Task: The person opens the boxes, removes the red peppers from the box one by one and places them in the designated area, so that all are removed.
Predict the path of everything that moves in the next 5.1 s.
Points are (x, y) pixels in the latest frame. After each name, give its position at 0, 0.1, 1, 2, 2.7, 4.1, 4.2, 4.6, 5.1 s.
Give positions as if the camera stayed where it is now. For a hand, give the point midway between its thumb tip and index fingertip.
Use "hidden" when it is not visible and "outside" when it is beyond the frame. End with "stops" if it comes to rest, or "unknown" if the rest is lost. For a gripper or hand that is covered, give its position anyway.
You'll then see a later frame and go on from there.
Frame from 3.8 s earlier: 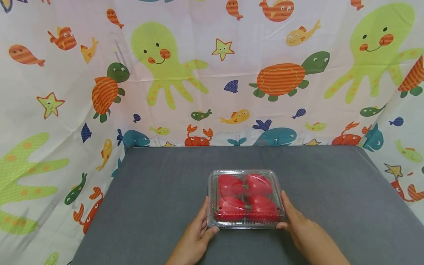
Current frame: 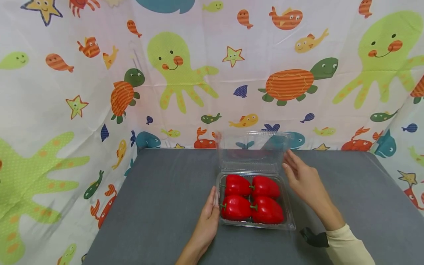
red bell pepper: (268, 211) (268, 211) (268, 211) (268, 211) (268, 211) (267, 210) (267, 211) (268, 210) (275, 201)
right hand: (285, 158) (285, 159) (280, 172) (270, 188) (264, 199) (261, 208) (262, 208) (263, 208) (270, 201)

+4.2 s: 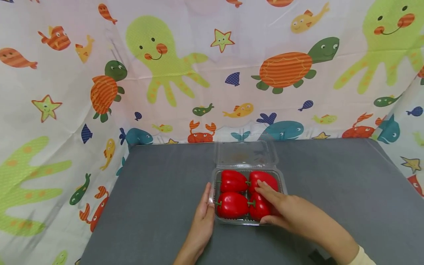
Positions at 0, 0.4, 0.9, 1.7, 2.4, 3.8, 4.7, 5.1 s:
red bell pepper: (264, 208) (265, 207) (272, 197) (289, 175) (296, 165) stops
right hand: (258, 205) (260, 206) (267, 198) (285, 176) (293, 167) (291, 166) (289, 163) (288, 162)

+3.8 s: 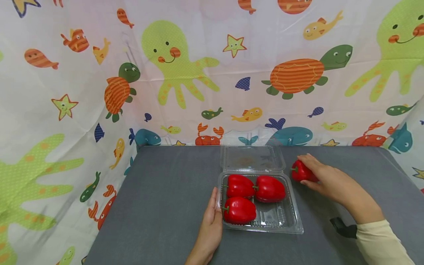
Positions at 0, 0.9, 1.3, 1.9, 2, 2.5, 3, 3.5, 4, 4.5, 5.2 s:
right hand: (299, 172) (298, 169) (297, 169) (290, 170) (287, 172) (271, 182) (266, 188) (265, 189) (264, 189) (264, 188) (267, 182)

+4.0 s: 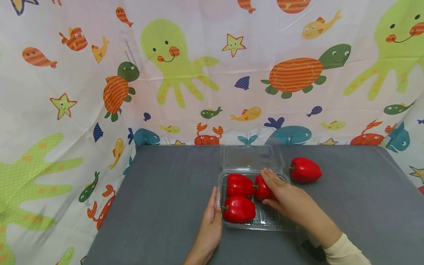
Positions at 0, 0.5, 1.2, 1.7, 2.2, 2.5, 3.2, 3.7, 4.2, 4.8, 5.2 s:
red bell pepper: (268, 188) (268, 187) (269, 181) (270, 176) (276, 172) (281, 170) (293, 168) (304, 166) (316, 164) (326, 163) (332, 164)
right hand: (263, 187) (264, 187) (266, 181) (269, 177) (276, 175) (282, 173) (294, 170) (306, 167) (316, 165) (327, 164) (334, 164)

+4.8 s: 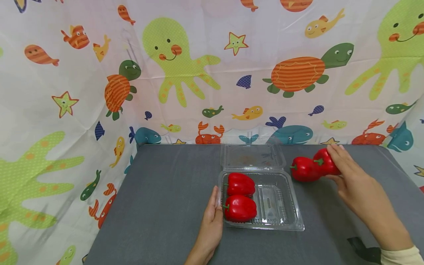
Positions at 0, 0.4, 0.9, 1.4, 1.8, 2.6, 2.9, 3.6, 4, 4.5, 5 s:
red bell pepper: (328, 162) (334, 163) (339, 164) (342, 165) (342, 167) (342, 168) (342, 169) (339, 169) (338, 169) (339, 169) (344, 170)
right hand: (329, 163) (336, 164) (341, 165) (342, 165) (342, 167) (340, 168) (339, 168) (335, 168) (336, 168) (335, 167) (323, 169)

